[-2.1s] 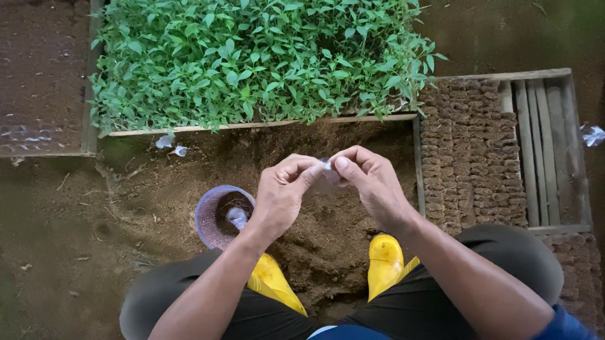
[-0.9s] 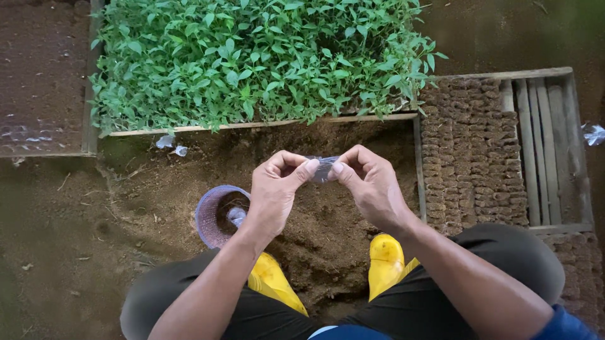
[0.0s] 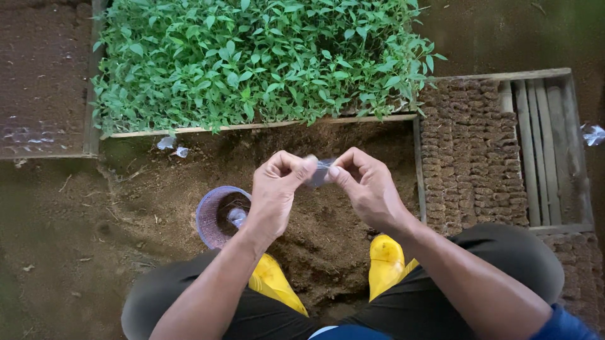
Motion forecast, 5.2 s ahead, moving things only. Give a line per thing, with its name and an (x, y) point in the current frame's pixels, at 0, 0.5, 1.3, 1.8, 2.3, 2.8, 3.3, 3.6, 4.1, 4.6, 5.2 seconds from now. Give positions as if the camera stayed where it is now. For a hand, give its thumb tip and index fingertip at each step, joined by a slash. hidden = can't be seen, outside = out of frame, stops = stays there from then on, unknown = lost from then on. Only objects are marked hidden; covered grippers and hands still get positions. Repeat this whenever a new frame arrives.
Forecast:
small clear plastic seedling bag: (320, 172) (323, 178) (311, 169) (321, 170) (322, 170) (323, 171) (325, 171) (327, 172) (332, 179) stops
left hand: (312, 160)/(307, 169) (326, 169)/(327, 164) (327, 169)/(311, 167) (331, 173)/(310, 145) (324, 171)/(307, 139) (322, 173)/(314, 156) (329, 178)/(322, 163) (329, 178)/(326, 168) (333, 188)/(330, 175) stops
right hand: (330, 167)/(330, 172) (328, 170)/(327, 175) (329, 177)/(321, 163) (333, 167)/(320, 160) (330, 167)/(331, 169) (328, 169)/(327, 168) (330, 163)/(326, 173) (329, 165)/(325, 173) (332, 164)/(328, 171) stops

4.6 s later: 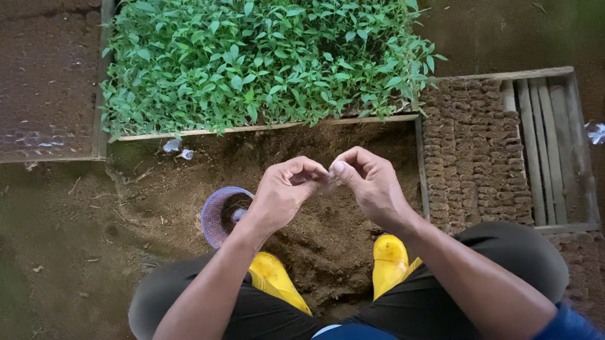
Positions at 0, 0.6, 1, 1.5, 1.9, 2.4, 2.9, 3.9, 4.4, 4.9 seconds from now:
small clear plastic seedling bag: (333, 179) (336, 181) (335, 183) (339, 185) (324, 169) (330, 173) (325, 173) (280, 158) (297, 159) (325, 175)
left hand: (329, 185)/(330, 174) (333, 184)/(333, 171) (332, 194)/(334, 183) (338, 199)/(341, 188) (315, 167)/(321, 173) (327, 189)/(328, 182) (314, 184)/(326, 168) (278, 175)/(280, 157) (295, 176)/(299, 157) (321, 192)/(331, 181)
right hand: (332, 163)/(330, 170) (333, 161)/(331, 174) (331, 163)/(329, 179) (335, 162)/(334, 176) (340, 167)/(333, 153) (339, 158)/(335, 166) (337, 158)/(334, 166) (317, 196)/(329, 177) (306, 224)/(316, 227) (377, 126)/(357, 138)

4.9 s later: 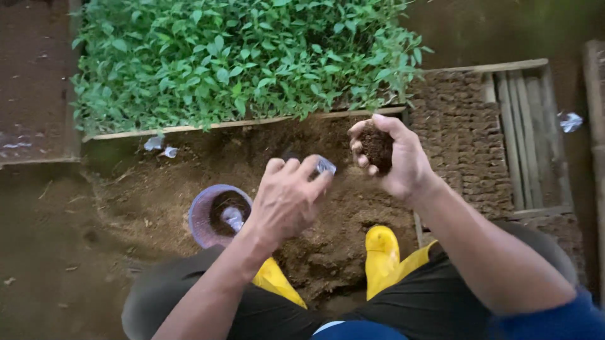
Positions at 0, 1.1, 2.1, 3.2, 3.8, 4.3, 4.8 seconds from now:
small clear plastic seedling bag: (323, 168) (336, 178) (330, 173) (324, 159) (320, 168) (321, 169) (316, 164)
left hand: (320, 186)/(330, 174) (340, 194)/(341, 187) (329, 192)/(331, 178) (338, 175)/(330, 132) (326, 181)/(334, 157) (325, 182)/(332, 160) (320, 177)/(328, 154)
right hand: (374, 117)/(354, 130) (350, 145)/(336, 151) (351, 168)/(333, 169) (329, 168)/(327, 153) (328, 154)/(327, 153) (327, 159)/(326, 154) (390, 113)/(387, 97)

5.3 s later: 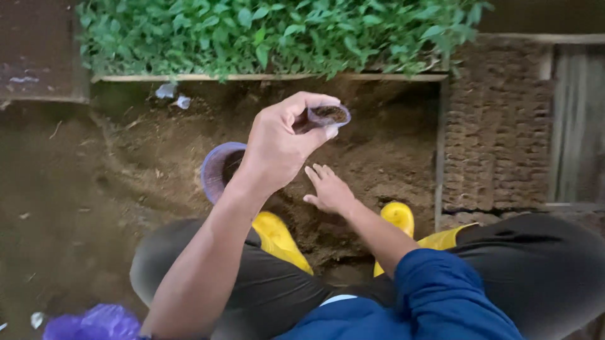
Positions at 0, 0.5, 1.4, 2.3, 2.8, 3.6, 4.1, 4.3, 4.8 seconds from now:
small clear plastic seedling bag: (327, 115) (321, 109) (367, 138) (376, 154) (375, 147) (358, 132) (354, 129) (352, 130) (346, 133)
left hand: (337, 129)/(340, 99) (328, 124)/(331, 94) (378, 162)/(378, 124) (384, 172)/(384, 149) (381, 164)/(383, 147) (370, 152)/(373, 126) (367, 148)/(370, 128) (367, 150)/(366, 137) (355, 154)/(361, 135)
right hand: (307, 198)/(308, 168) (311, 178)/(309, 177) (458, 51)/(440, 95) (437, 63)/(422, 123) (421, 88)/(370, 127) (400, 153)/(358, 116) (395, 157)/(356, 118) (388, 163)/(350, 125) (382, 165)/(346, 124)

